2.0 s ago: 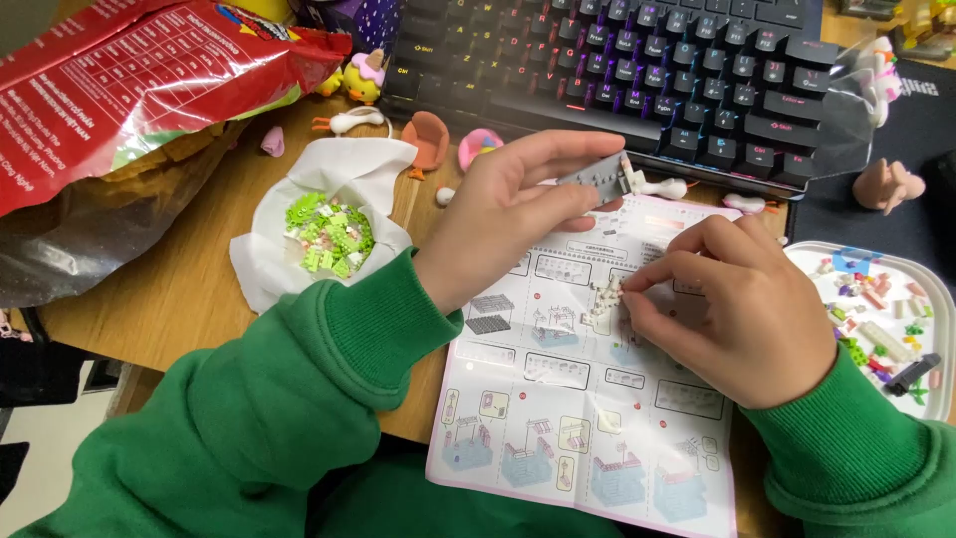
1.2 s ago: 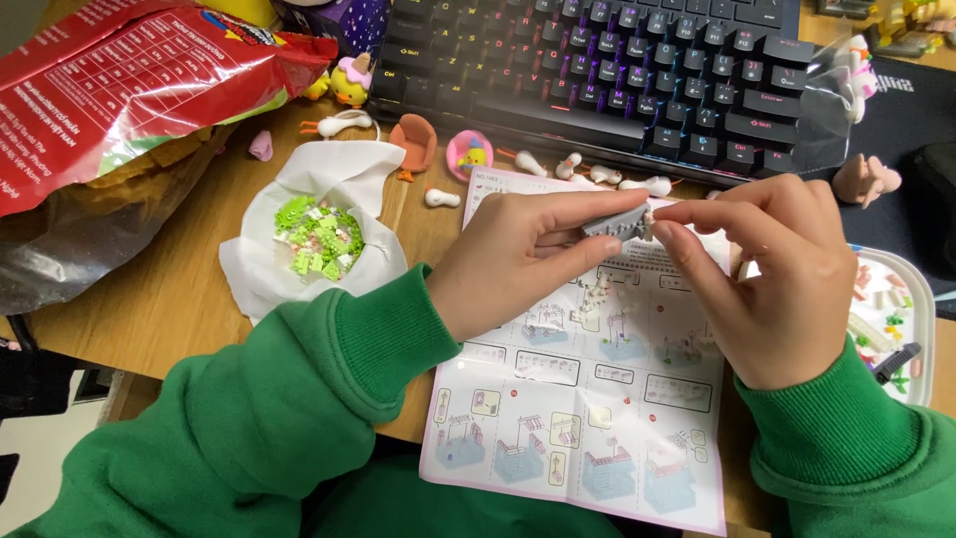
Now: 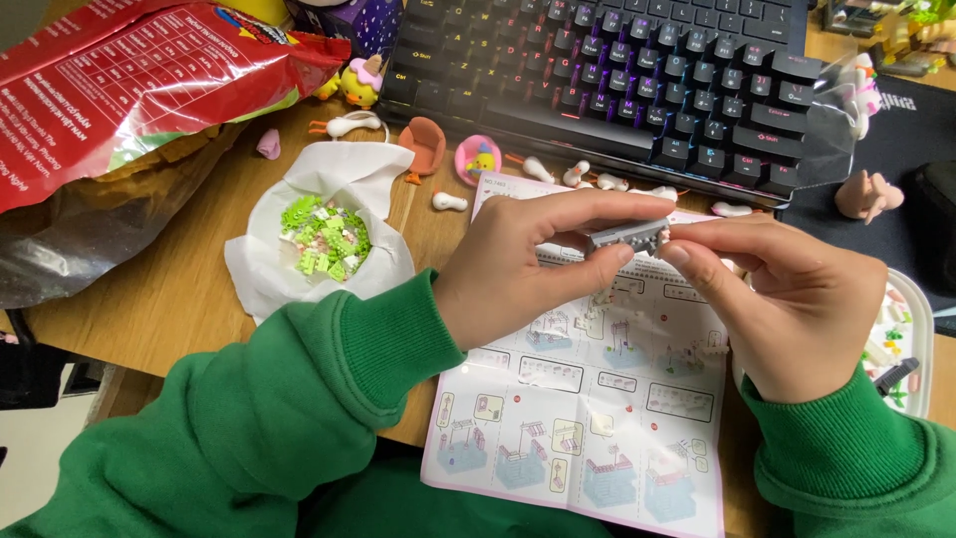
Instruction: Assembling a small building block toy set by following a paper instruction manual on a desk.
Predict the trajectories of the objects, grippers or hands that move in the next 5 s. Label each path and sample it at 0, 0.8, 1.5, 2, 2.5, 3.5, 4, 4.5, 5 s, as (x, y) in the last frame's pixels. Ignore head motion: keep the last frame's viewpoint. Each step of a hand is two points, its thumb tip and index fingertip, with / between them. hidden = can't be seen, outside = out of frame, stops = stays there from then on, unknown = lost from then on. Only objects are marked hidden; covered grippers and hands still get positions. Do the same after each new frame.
grey studded baseplate with white bricks: (629, 235) (646, 249) (641, 237) (624, 208) (642, 232) (662, 228) (642, 201) (631, 183) (636, 194)
tiny white brick: (665, 236) (662, 267) (658, 250) hidden hidden hidden hidden hidden hidden
left hand: (625, 254)/(664, 207) (645, 262)/(671, 233) (642, 254)/(656, 221) (621, 209)/(635, 187) (636, 236)/(648, 208) (626, 240)/(646, 190) (608, 202)/(627, 169) (596, 184)/(613, 155) (602, 195)/(622, 164)
right hand: (670, 247)/(683, 236) (663, 280)/(697, 234) (662, 260)/(686, 221) (713, 223)/(717, 202) (631, 283)/(642, 277) (701, 225)/(690, 225) (669, 247)/(660, 228) (651, 302)/(631, 290) (652, 308)/(637, 289)

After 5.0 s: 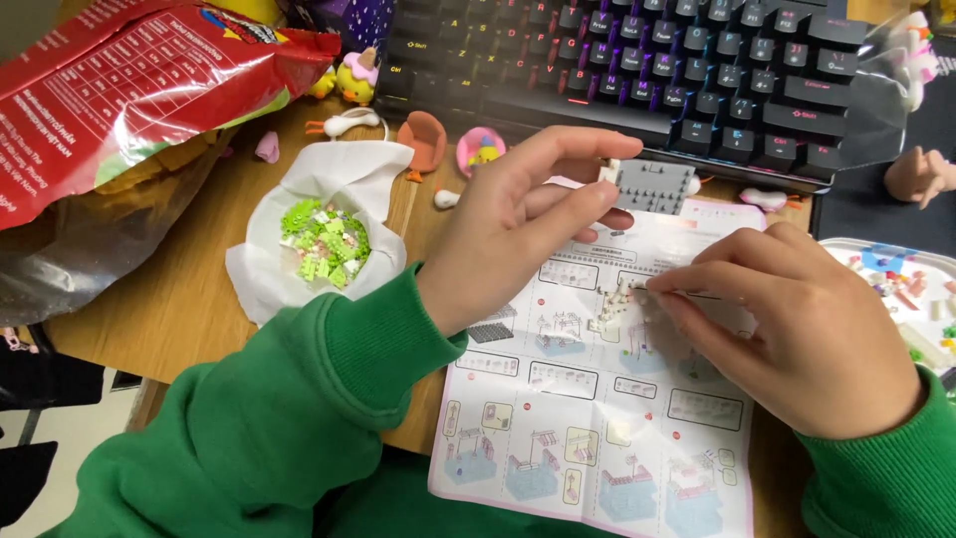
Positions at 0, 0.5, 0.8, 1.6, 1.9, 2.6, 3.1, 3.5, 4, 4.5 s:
grey studded baseplate with white bricks: (650, 187) (643, 175) (635, 172) (635, 172) (630, 167) (653, 192) (667, 238) (664, 239) (671, 240) (668, 247)
tiny white brick: hidden hidden hidden hidden (642, 295) (665, 262) (687, 230) hidden hidden hidden
left hand: (611, 190)/(634, 154) (603, 187)/(627, 152) (597, 184)/(617, 144) (598, 187)/(626, 139) (595, 189)/(622, 133) (618, 214)/(645, 156) (650, 272)/(680, 205) (650, 272)/(680, 212) (654, 274)/(687, 208) (651, 262)/(677, 186)
right hand: (673, 308)/(656, 287) (673, 308)/(660, 286) (670, 307)/(656, 289) (674, 305)/(662, 285) (672, 307)/(666, 291) (672, 260)/(678, 251) (705, 221)/(706, 227) (700, 218)/(706, 227) (694, 232)/(712, 221) (692, 224)/(704, 223)

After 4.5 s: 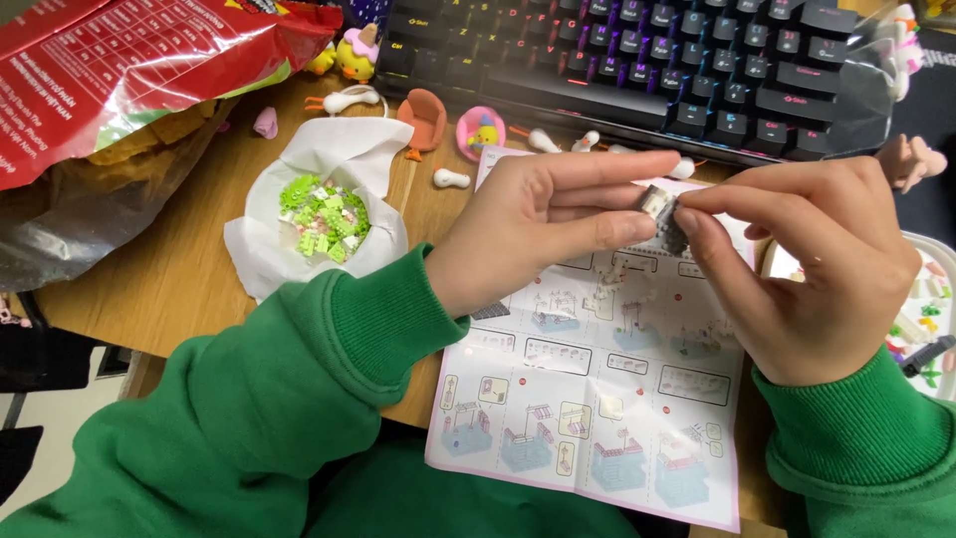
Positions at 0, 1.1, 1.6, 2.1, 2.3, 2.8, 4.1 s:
grey studded baseplate with white bricks: (662, 221) (651, 180) (633, 162) (635, 166) (649, 184) (661, 210) (653, 220)
tiny white brick: hidden (656, 162) (635, 143) (636, 149) (649, 165) (671, 192) (666, 206)
left hand: (646, 234)/(672, 161) (620, 189)/(644, 125) (598, 166)/(626, 115) (601, 169)/(628, 124) (617, 188)/(644, 144) (639, 219)/(663, 178) (635, 227)/(664, 184)
right hand: (685, 201)/(697, 198) (695, 218)/(691, 206) (655, 280)/(647, 267) (641, 301)/(636, 288) (687, 217)/(694, 220) (697, 199)/(704, 190) (686, 215)/(692, 209)

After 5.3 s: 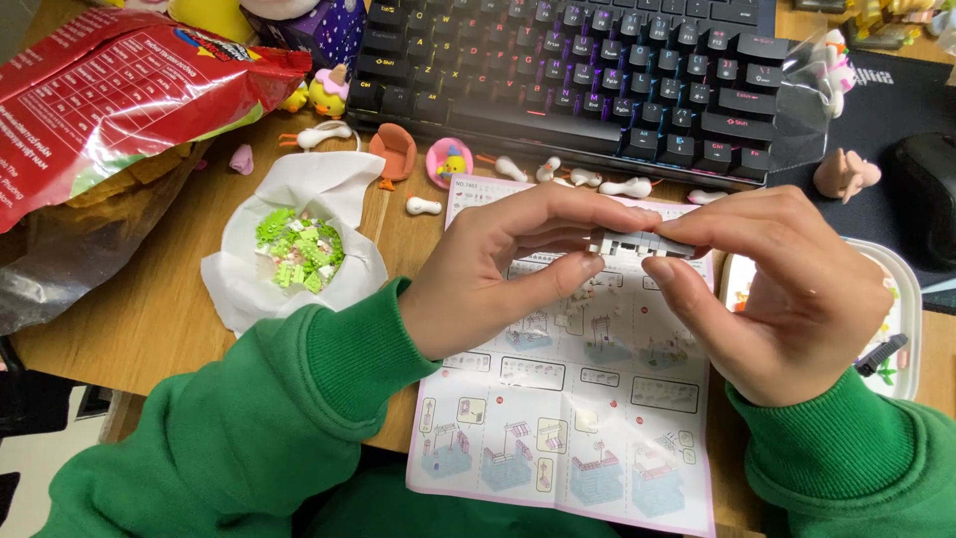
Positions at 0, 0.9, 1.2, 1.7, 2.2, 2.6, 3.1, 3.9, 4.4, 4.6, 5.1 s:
grey studded baseplate with white bricks: (645, 245) (614, 230) (616, 231) (615, 234) (616, 236) (588, 194) (573, 174) (567, 169) (575, 180) stops
tiny white brick: (657, 254) (634, 218) (634, 218) (634, 221) (635, 223) (614, 198) (583, 162) (577, 157) (587, 168) stops
thin white oblong brick: hidden hidden hidden hidden hidden hidden hidden (576, 288) (604, 269) (615, 261) (647, 240)
left hand: (599, 258)/(637, 221) (593, 243)/(621, 197) (595, 245)/(620, 200) (597, 248)/(620, 204) (598, 252)/(620, 205) (568, 206)/(582, 158) (548, 179)/(560, 136) (541, 176)/(552, 135) (552, 185)/(563, 144) (552, 184)/(567, 144) (553, 188)/(573, 150)
right hand: (649, 252)/(676, 229) (648, 215)/(649, 212) (646, 213)/(654, 211) (647, 221)/(655, 223) (646, 225)/(659, 222) (642, 242)/(650, 208) (588, 319)/(570, 300) (591, 299)/(592, 286) (634, 246)/(631, 228) (638, 247)/(639, 230) (646, 248)/(652, 222)

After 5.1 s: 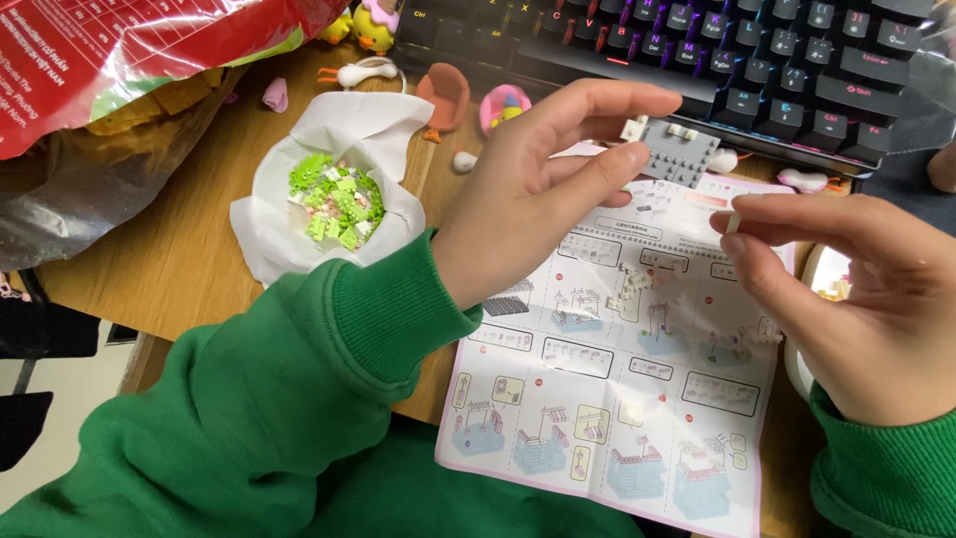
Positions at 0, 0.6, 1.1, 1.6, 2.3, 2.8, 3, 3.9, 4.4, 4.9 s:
grey studded baseplate with white bricks: (674, 151) (677, 157) (681, 171) (685, 181) (694, 204) (700, 209) (699, 208) (702, 213) (711, 224) (704, 228)
tiny white brick: (675, 130) (679, 134) (683, 149) (687, 160) hidden hidden hidden hidden hidden hidden
tiny white brick: (689, 134) (692, 140) (697, 153) (700, 164) hidden hidden hidden hidden hidden hidden
thin white oblong brick: (733, 223) (744, 221) (736, 222) (733, 220) (713, 219) (715, 210) (714, 211) (718, 214) (720, 223) (716, 228)
left hand: (641, 153)/(670, 109) (646, 159)/(672, 115) (652, 168)/(681, 129) (653, 175)/(687, 135) (678, 223)/(705, 166) (684, 242)/(709, 176) (685, 242)/(710, 175) (690, 247)/(722, 179) (688, 244)/(719, 179) (686, 245)/(715, 176)
right hand: (730, 233)/(744, 203) (740, 233)/(766, 205) (733, 228)/(758, 211) (732, 231)/(756, 202) (717, 225)/(735, 197) (717, 221)/(737, 188) (715, 221)/(735, 191) (721, 229)/(741, 196) (752, 199)/(729, 192) (738, 213)/(728, 196)

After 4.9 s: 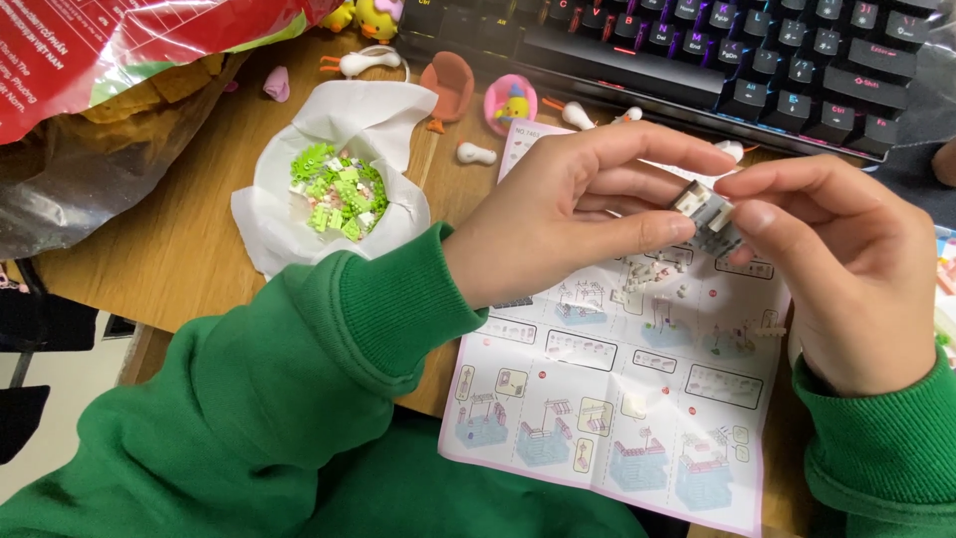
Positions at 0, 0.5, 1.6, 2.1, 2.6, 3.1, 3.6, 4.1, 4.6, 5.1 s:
grey studded baseplate with white bricks: (708, 218) (710, 223) (711, 223) (711, 210) (701, 212) (708, 208) (702, 179) (678, 159) stops
thin white oblong brick: (720, 218) (722, 220) (723, 220) (720, 211) (710, 215) (716, 204) (704, 165) (681, 146) stops
left hand: (691, 235)/(721, 165) (692, 236)/(722, 167) (693, 238)/(724, 174) (689, 225)/(715, 171) (689, 227)/(714, 171) (691, 209)/(714, 158) (673, 183)/(690, 126) (652, 163)/(666, 114) stops
right hand: (742, 204)/(732, 187) (736, 206)/(727, 188) (738, 210)/(728, 193) (706, 227)/(738, 187) (704, 231)/(730, 194) (728, 229)/(752, 199) (712, 277)/(710, 254) (693, 312)/(708, 281) (686, 313)/(701, 283) (699, 307)/(705, 290)

